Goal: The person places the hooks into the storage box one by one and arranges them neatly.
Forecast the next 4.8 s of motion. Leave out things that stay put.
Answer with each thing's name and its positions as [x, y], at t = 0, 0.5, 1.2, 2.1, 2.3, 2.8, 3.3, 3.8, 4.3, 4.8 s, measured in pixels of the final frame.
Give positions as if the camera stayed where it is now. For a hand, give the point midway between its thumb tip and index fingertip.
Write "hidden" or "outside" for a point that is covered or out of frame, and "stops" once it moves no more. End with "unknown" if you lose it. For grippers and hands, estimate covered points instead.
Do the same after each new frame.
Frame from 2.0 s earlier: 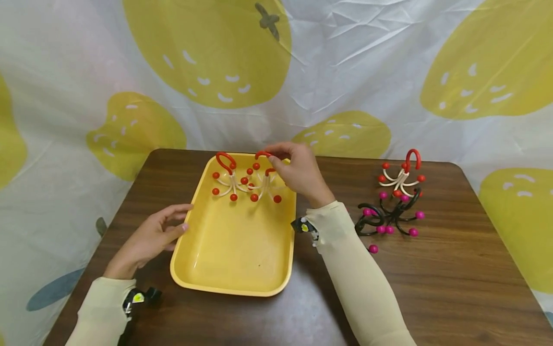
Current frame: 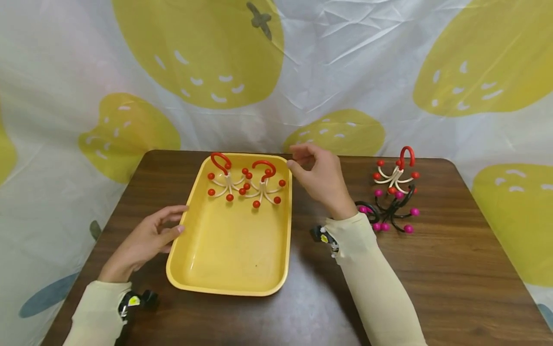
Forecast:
black multi-prong hook with pink tips: [358, 220] [358, 220] [358, 220] [352, 226] [351, 226] [349, 222] [344, 212] [322, 203] [293, 197] [270, 199]
right hand: [292, 158] [323, 164] [352, 184] [364, 205] [365, 206] [363, 199] [358, 191] [336, 178] [305, 167] [277, 170]

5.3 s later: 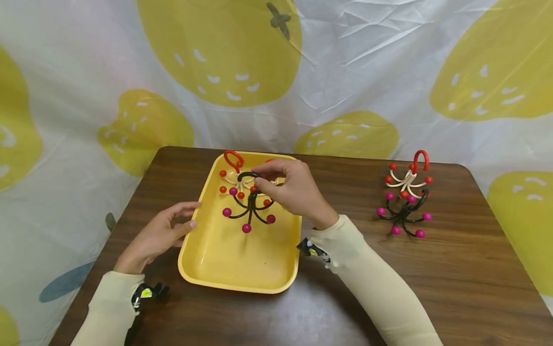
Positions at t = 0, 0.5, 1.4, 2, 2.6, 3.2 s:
black multi-prong hook with pink tips: [251, 204] [235, 202] [231, 210] stops
right hand: [258, 176] [238, 178] [230, 186] [226, 189] [233, 185] [259, 177]

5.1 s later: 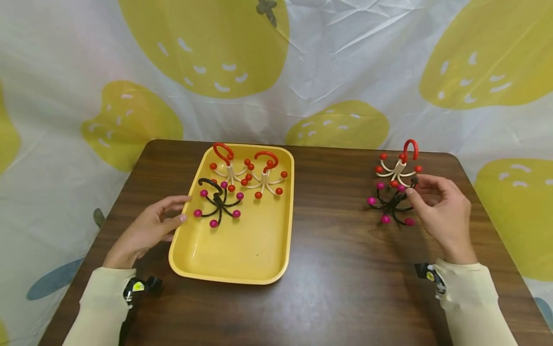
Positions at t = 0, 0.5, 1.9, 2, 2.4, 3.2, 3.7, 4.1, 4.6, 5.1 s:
black multi-prong hook with pink tips: [391, 205] [391, 204] [385, 204] [385, 203] [380, 200] [354, 194] [331, 192] [311, 192] [283, 196] [260, 202]
right hand: [408, 183] [405, 182] [406, 181] [405, 180] [396, 177] [371, 168] [346, 164] [326, 165] [293, 171] [268, 176]

